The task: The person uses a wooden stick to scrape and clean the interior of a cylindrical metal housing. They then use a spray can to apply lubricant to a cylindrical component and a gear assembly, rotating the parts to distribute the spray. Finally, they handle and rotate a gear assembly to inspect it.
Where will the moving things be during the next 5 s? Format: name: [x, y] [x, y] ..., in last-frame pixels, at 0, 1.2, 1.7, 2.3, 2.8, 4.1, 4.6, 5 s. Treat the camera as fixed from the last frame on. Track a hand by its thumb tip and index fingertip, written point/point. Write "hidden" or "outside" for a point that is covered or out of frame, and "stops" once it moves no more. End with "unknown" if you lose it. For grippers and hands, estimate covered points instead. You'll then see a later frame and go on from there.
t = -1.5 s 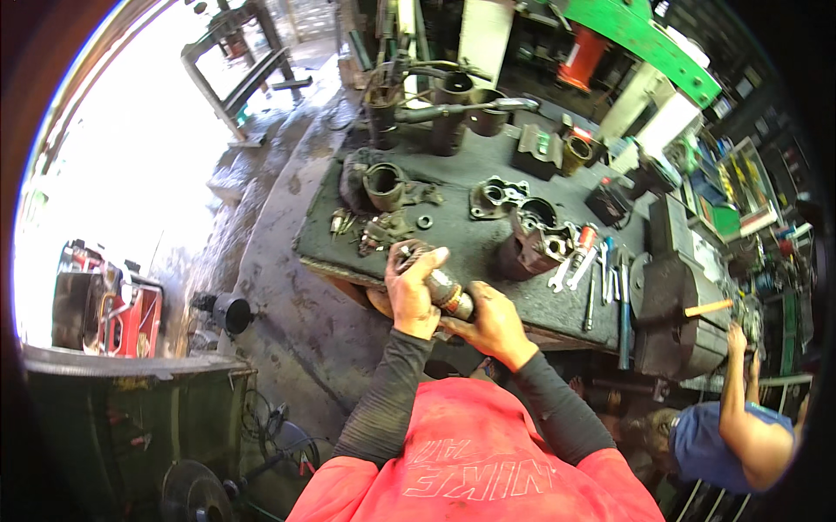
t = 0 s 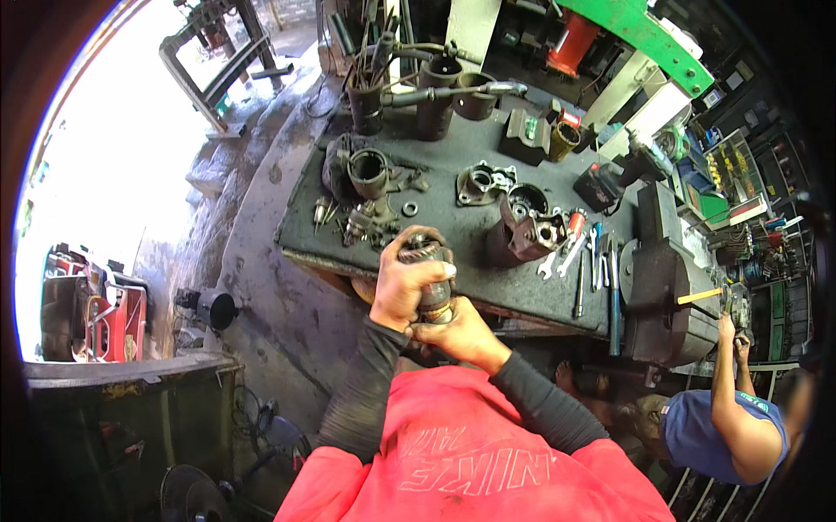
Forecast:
starter motor armature with copper commutator: [430, 278] [437, 276] [427, 281] [430, 253] [440, 268] [440, 287] [437, 268] [437, 253]
dark strip of emery cloth: [421, 342] [419, 340] [425, 360] [444, 302] hidden [424, 359] stops
left hand: [448, 267]/[440, 242] [459, 267]/[451, 240] [432, 269]/[441, 240] [451, 240]/[433, 224] [461, 265]/[450, 237] [460, 267]/[458, 243] [440, 240]/[427, 226] [443, 227]/[434, 220]
right hand: [411, 333]/[415, 327] [417, 331]/[418, 325] [421, 341]/[417, 338] [430, 296]/[444, 289] [423, 320]/[430, 315] [419, 336]/[416, 328] [431, 308]/[452, 296] [437, 285]/[453, 278]

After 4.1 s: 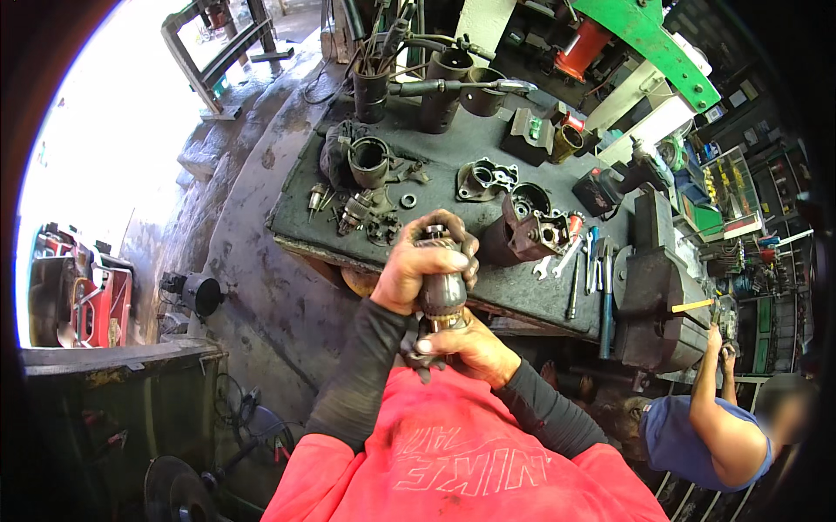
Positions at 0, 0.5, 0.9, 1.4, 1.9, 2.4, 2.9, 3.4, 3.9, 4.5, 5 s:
starter motor armature with copper commutator: [441, 283] [436, 263] [437, 247] [423, 281] [420, 258] [420, 246] [421, 274] [429, 262] [433, 248] [441, 282] [435, 263]
dark strip of emery cloth: [421, 356] [420, 358] [419, 360] [418, 362] [418, 350] [416, 353] [413, 356] [412, 343] [425, 325] [424, 364] hidden
left hand: [465, 264]/[463, 239] [441, 234]/[429, 219] [446, 221]/[437, 213] [426, 255]/[425, 225] [425, 220]/[422, 198] [423, 220]/[408, 203] [421, 257]/[434, 216] [448, 245]/[439, 216] [452, 239]/[439, 215] [449, 271]/[464, 235] [452, 251]/[437, 231]
right hand: [417, 332]/[413, 324] [427, 304]/[448, 292] [434, 280]/[450, 274] [413, 333]/[412, 327] [410, 324]/[413, 316] [418, 293]/[435, 280] [405, 324]/[407, 322] [410, 314]/[414, 313] [420, 300]/[436, 300] [425, 345]/[412, 330] [422, 313]/[435, 301]

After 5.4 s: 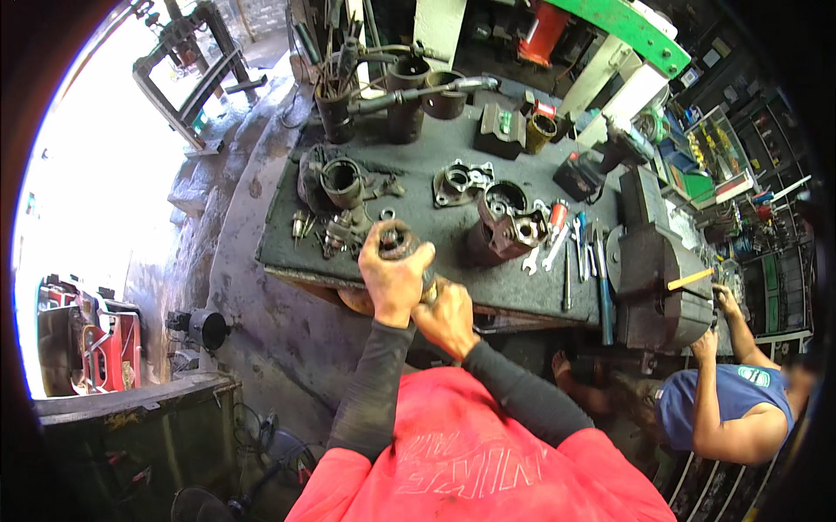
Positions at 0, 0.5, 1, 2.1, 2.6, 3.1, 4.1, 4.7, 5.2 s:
starter motor armature with copper commutator: [410, 261] [414, 270] [409, 274] [423, 275] [429, 283] [414, 257] [454, 277] [440, 248] [449, 234]
dark strip of emery cloth: hidden hidden [417, 344] [414, 344] [415, 352] [451, 290] hidden [466, 289] [438, 300]
left hand: [424, 246]/[406, 230] [427, 249]/[408, 235] [413, 246]/[393, 238] [431, 251]/[418, 223] [435, 266]/[439, 226] [404, 222]/[391, 206] [477, 260]/[473, 220] [445, 213]/[427, 192] [464, 213]/[448, 193]
right hand: [411, 302]/[423, 294] [411, 303]/[424, 300] [415, 303]/[430, 291] [419, 314]/[431, 308] [407, 338]/[419, 340] [430, 298]/[452, 279] [441, 314]/[443, 301] [444, 286]/[467, 270] [440, 279]/[450, 275]

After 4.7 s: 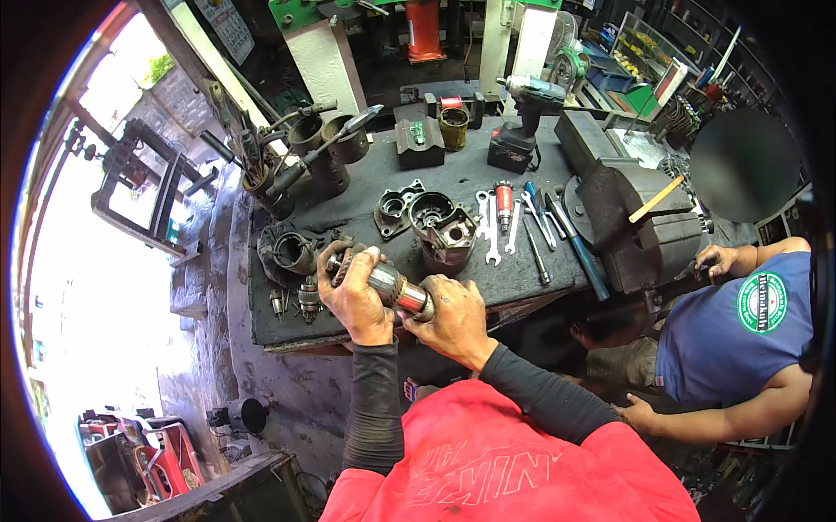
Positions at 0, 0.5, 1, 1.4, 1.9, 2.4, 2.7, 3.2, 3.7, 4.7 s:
starter motor armature with copper commutator: [383, 283] [385, 268] [388, 299] [378, 283] [369, 319] [349, 310] [376, 305] [429, 277] [478, 257] [368, 287]
dark strip of emery cloth: [426, 308] [404, 328] [397, 360] [426, 313] [391, 386] [540, 262] [577, 190] [553, 209] [553, 209] [547, 204]
left hand: [370, 253]/[348, 241] [385, 246]/[366, 234] [382, 292]/[377, 251] [361, 258]/[347, 234] [332, 312]/[335, 260] [300, 295]/[311, 255] [316, 293]/[332, 248] [357, 275]/[376, 230] [401, 266]/[415, 216] [364, 266]/[366, 250]
right hand: [405, 313]/[420, 291] [397, 309]/[406, 301] [394, 355]/[398, 344] [404, 316]/[416, 292] [383, 383]/[393, 374] [518, 268]/[534, 249] [551, 175]/[572, 159] [535, 218]/[558, 178] [552, 234]/[566, 228] [514, 311]/[529, 289]

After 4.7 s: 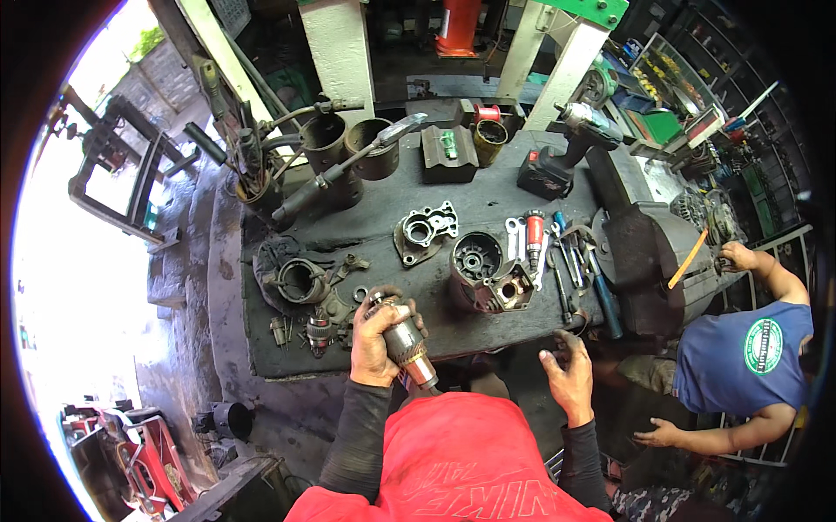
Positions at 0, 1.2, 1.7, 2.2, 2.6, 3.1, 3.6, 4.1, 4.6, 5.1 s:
starter motor armature with copper commutator: [402, 339] [412, 302] stops
starter drive gear assembly: [317, 331] [317, 331] [317, 331] [317, 331] [321, 323] [305, 336] [390, 344] [397, 340] [408, 333] [417, 326]
left hand: [397, 314]/[396, 291] [389, 315]/[363, 298] [272, 281]/[267, 281] [281, 315]/[273, 313] [335, 328]/[308, 313] [305, 327]/[302, 324] [369, 336]/[371, 322] [385, 335]/[365, 315] [403, 328]/[375, 302] [415, 326]/[383, 297]
right hand: [542, 355]/[556, 332] [553, 326]/[558, 303] [567, 312]/[570, 294] [562, 334]/[567, 320] [532, 358]/[536, 344] [481, 381]/[483, 365] [404, 368]/[420, 347] [418, 354]/[425, 339] [430, 351]/[434, 338] [440, 352]/[446, 326]

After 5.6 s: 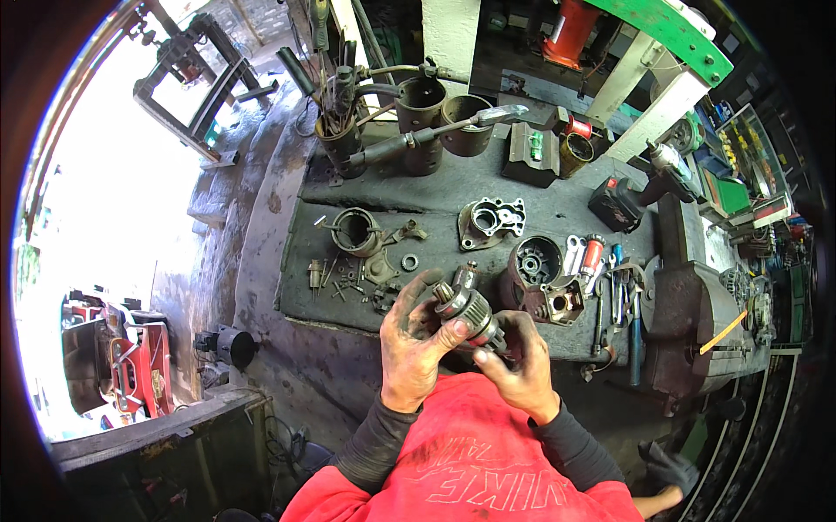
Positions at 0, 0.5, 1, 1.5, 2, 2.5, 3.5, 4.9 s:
left hand: [467, 324]/[437, 273] [467, 337]/[442, 274] [455, 327]/[427, 277] [478, 332]/[430, 281] [478, 333]/[436, 285] [481, 333]/[443, 286] [490, 332]/[453, 281] [495, 331]/[459, 280]
right hand: [481, 350]/[493, 323] [517, 318]/[483, 362] [472, 358]/[498, 328] [472, 361]/[497, 334] [472, 364]/[497, 336] [474, 364]/[500, 340] [481, 360]/[498, 339] [484, 360]/[486, 350]

